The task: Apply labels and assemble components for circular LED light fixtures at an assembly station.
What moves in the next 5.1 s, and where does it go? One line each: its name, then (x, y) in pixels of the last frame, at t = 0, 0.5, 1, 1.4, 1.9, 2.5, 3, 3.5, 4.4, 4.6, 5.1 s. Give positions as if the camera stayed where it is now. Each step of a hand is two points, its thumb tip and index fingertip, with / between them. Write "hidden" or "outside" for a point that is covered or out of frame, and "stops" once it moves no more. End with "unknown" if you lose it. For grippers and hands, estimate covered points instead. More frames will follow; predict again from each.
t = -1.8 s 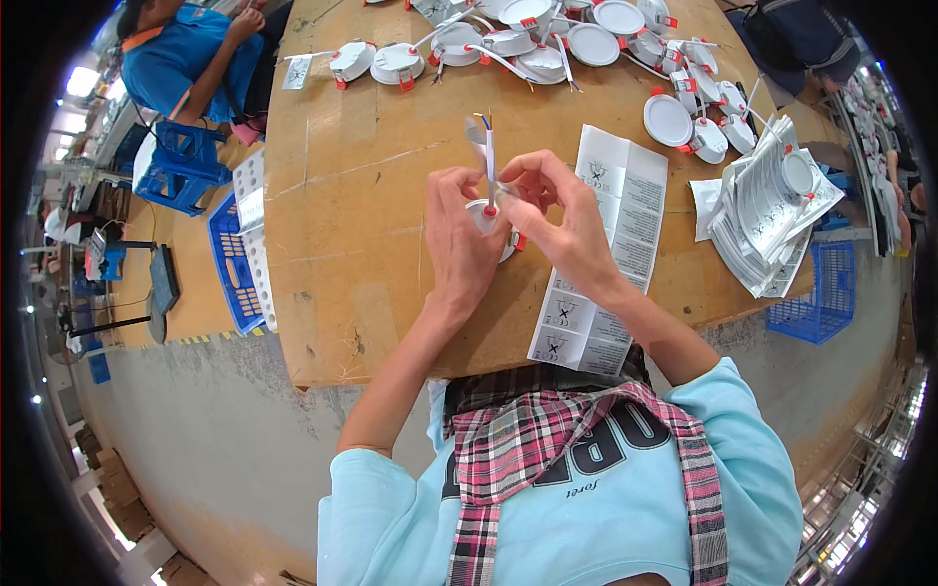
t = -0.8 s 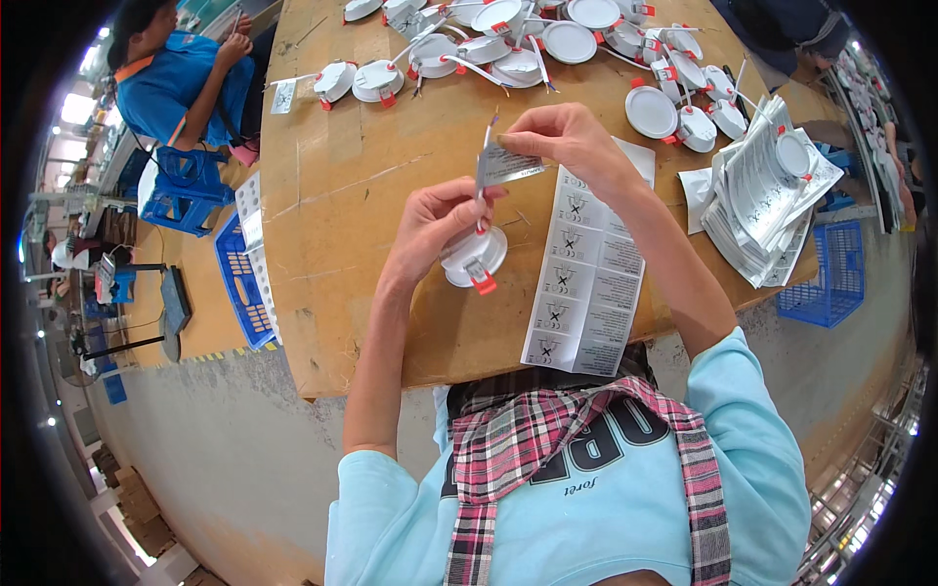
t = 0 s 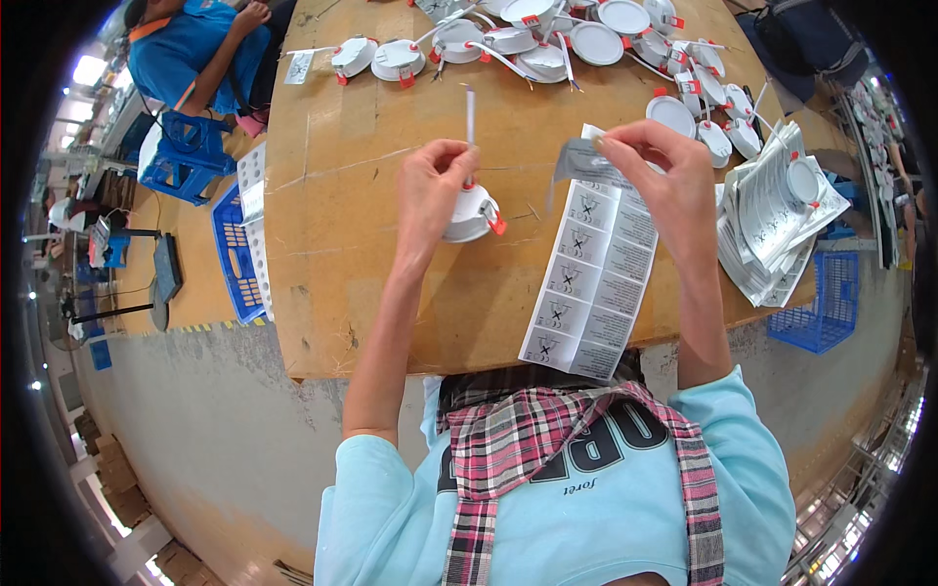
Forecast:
round white LED downlight with red clips: (467, 214) (495, 209) (495, 209) (495, 209) (495, 209) (495, 209) (495, 209) (495, 209) (493, 231) stops
silver printed adhesive label: (589, 163) (537, 160) (515, 168) (514, 144) (514, 141) (514, 140) (512, 143) (525, 156) (523, 159) (521, 159) (503, 162)
left hand: (476, 152)/(476, 154) (529, 172)/(472, 126) (497, 152)/(495, 156) (496, 125)/(494, 126) (492, 121)/(492, 122) (491, 120)/(493, 124) (485, 122)/(492, 126) (496, 126)/(502, 129) (427, 95)/(448, 104) (479, 118)/(485, 132) (461, 99)/(485, 102)
right hand: (600, 150)/(603, 146) (561, 149)/(567, 144) (557, 162)/(562, 150) (551, 140)/(554, 137) (548, 134)/(550, 133) (547, 134)/(549, 133) (544, 136)/(547, 127) (554, 121)/(561, 111) (533, 160)/(549, 147) (530, 159)/(543, 144) (521, 164)/(531, 148)

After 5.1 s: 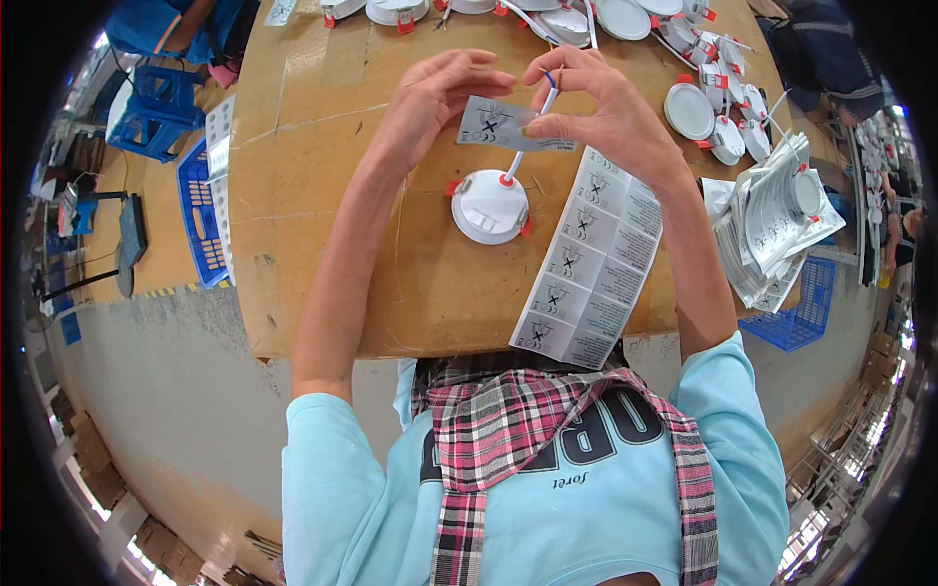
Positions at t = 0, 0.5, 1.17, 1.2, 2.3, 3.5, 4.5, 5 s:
round white LED downlight with red clips: (490, 207) (495, 206) (495, 200) (493, 201) (498, 191) (523, 187) stops
silver printed adhesive label: (513, 126) (505, 137) (517, 134) (516, 134) (531, 119) (532, 133) (527, 99) (528, 98)
left hand: (472, 50)/(496, 58) (553, 133)/(572, 125) (532, 96)/(536, 103) (532, 95)/(533, 103) (545, 70)/(535, 68) (525, 120)/(511, 105) (507, 83)/(500, 86) (509, 83)/(502, 84)
right hand: (534, 130)/(546, 115) (536, 141)/(545, 126) (541, 136)/(548, 116) (541, 136)/(548, 116) (535, 113)/(551, 93) (544, 123)/(555, 113) (556, 91)/(556, 86) (553, 93)/(552, 81)

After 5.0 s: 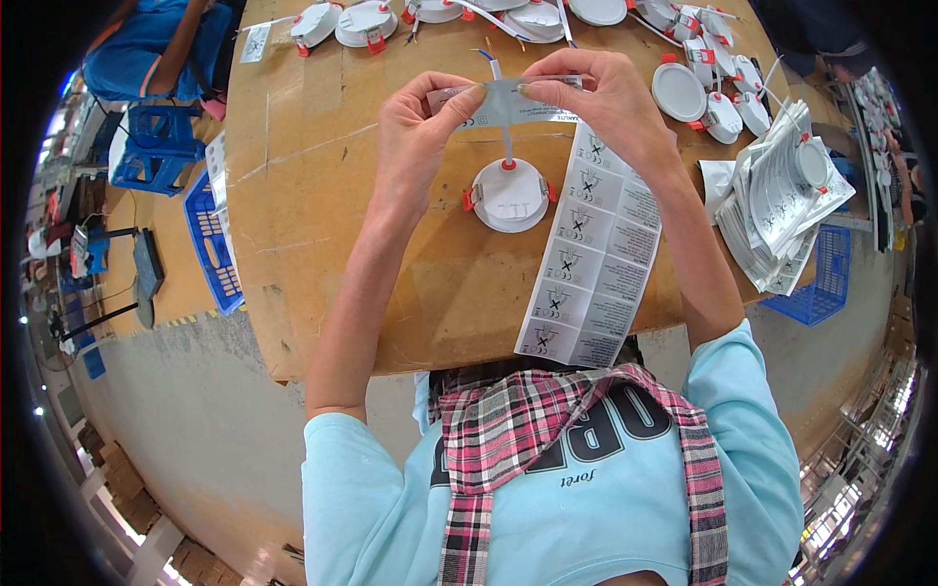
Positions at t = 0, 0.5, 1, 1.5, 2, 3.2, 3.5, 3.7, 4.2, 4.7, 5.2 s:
round white LED downlight with red clips: (510, 195) (507, 205) (509, 204) (505, 205) (505, 201) (513, 181) (512, 182) (514, 177) (517, 173) (506, 173) (498, 164)
silver printed adhesive label: (504, 103) (501, 109) (504, 109) (493, 124) (495, 136) (499, 87) (498, 86) (499, 82) (498, 76) (495, 77) (484, 70)
left hand: (481, 91)/(476, 92) (482, 98)/(484, 97) (496, 94)/(495, 97) (479, 77)/(500, 59) (512, 93)/(531, 92) (469, 89)/(483, 86) (465, 86)/(483, 79) (464, 81)/(484, 75) (462, 77)/(483, 73) (464, 76)/(485, 70) (452, 70)/(475, 67)
right hand: (528, 94)/(528, 81) (538, 95)/(531, 84) (520, 108)/(524, 98) (529, 124)/(531, 104) (527, 132)/(534, 109) (529, 75)/(518, 65) (530, 74)/(519, 60) (528, 71)/(517, 54) (527, 66)/(516, 44) (491, 54)/(480, 28) (505, 50)/(500, 32)

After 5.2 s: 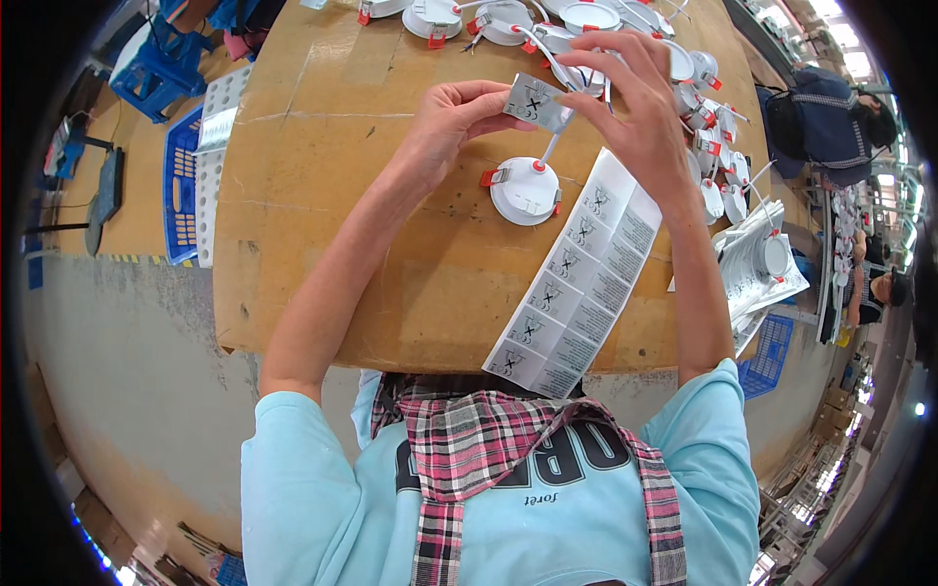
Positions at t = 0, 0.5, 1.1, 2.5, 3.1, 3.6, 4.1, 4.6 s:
round white LED downlight with red clips: (525, 190) (526, 192) (542, 211) (532, 197) (532, 198) (532, 197) (533, 200) (525, 206)
silver printed adhesive label: (536, 104) (540, 112) (540, 127) (548, 116) (546, 114) (546, 113) (541, 114) (531, 112)
left hand: (506, 92)/(522, 97) (515, 100)/(530, 104) (515, 98)/(526, 107) (526, 100)/(538, 102) (522, 101)/(536, 102) stops
right hand: (567, 94)/(570, 78) (553, 105)/(560, 97) (578, 160)/(585, 152) (566, 107)/(552, 76) (566, 103)/(552, 62) (563, 102)/(546, 58) (553, 103)/(538, 58) (540, 97)/(531, 58)

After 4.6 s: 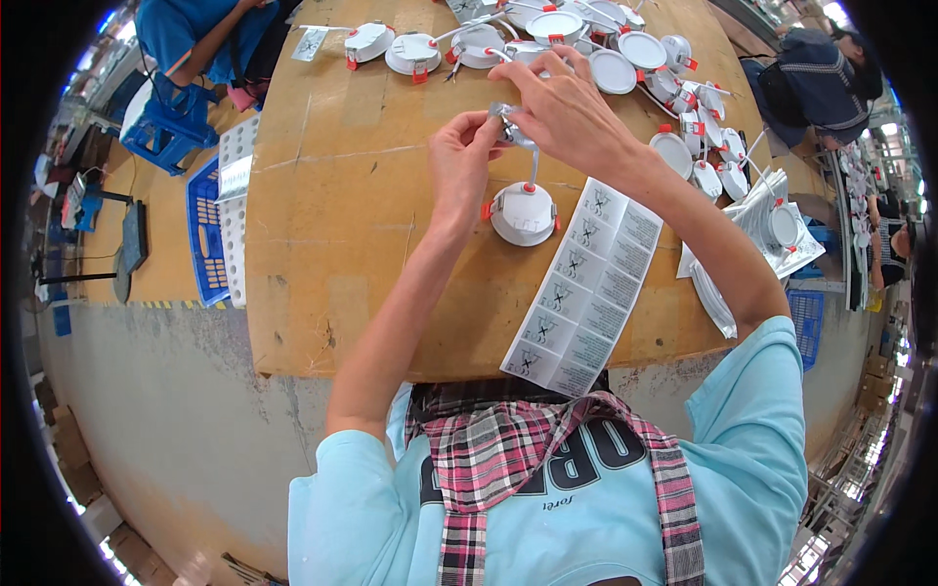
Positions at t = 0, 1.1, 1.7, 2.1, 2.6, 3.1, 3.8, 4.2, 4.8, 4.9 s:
round white LED downlight with red clips: (523, 214) (519, 223) (503, 223) (501, 226) (500, 228) (509, 231) (521, 228) (525, 227) (522, 231) (521, 236)
silver printed adhesive label: (514, 126) (516, 142) (519, 139) (514, 145) (510, 148) (515, 148) (519, 148) (522, 149) (527, 151) (525, 157)
left hand: (501, 115)/(505, 119) (505, 162)/(468, 142) (495, 111)/(501, 119) (489, 114)/(497, 124) (482, 117)/(491, 126) (487, 117)/(494, 127) (495, 124)/(502, 131) (497, 125)/(505, 132) (506, 124)/(510, 135) (508, 125)/(511, 137)
right hand: (518, 111)/(503, 76) (556, 107)/(555, 106) (553, 105)/(541, 115) (560, 105)/(536, 127) (562, 108)/(537, 132) (564, 113)/(550, 136) (538, 125)/(540, 143) (541, 126)/(540, 142) (536, 130)/(535, 142) (527, 137)/(528, 141)

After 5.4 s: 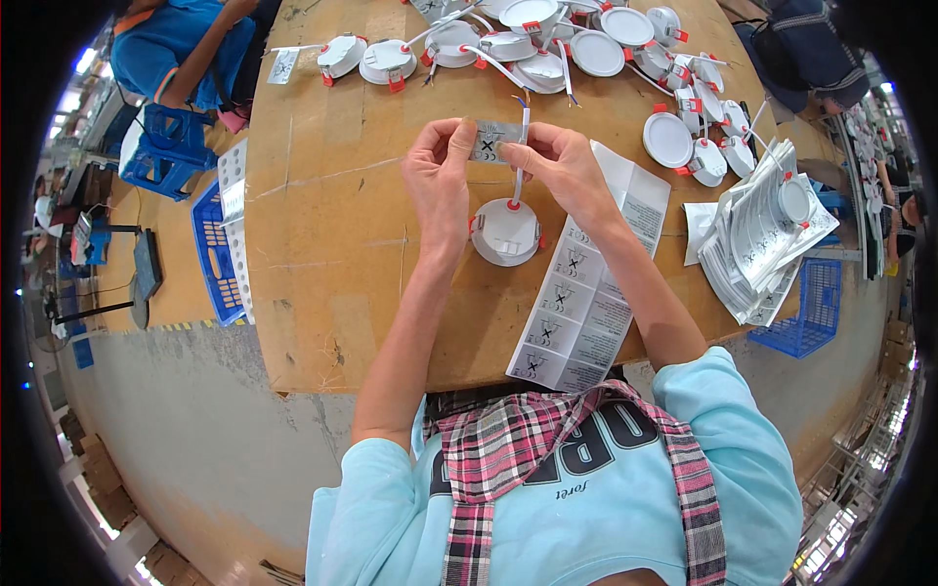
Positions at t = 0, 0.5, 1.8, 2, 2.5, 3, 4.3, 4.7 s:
round white LED downlight with red clips: (504, 231) (506, 231) (511, 232) (511, 242) (521, 213) (516, 278) (355, 129) (355, 129)
silver printed adhesive label: (494, 142) (502, 142) (519, 152) (512, 154) (525, 117) (550, 160) (360, 49) (360, 49)
round white LED downlight with red clips: (667, 139) (667, 139) (667, 139) (667, 139) (667, 139) (667, 139) (654, 132) (525, 147)
left hand: (468, 121)/(476, 129) (471, 120)/(480, 123) (486, 126)/(496, 132) (483, 126)/(494, 134) (528, 196)/(514, 169) (459, 227)/(510, 217) (585, 156)/(593, 147) (548, 158)/(506, 95)
right hand: (505, 149)/(508, 157) (506, 151)/(507, 148) (516, 131)/(512, 139) (510, 137)/(506, 145) (553, 103)/(533, 113) (516, 141)/(496, 151) (641, 168)/(655, 140) (601, 203)/(604, 168)

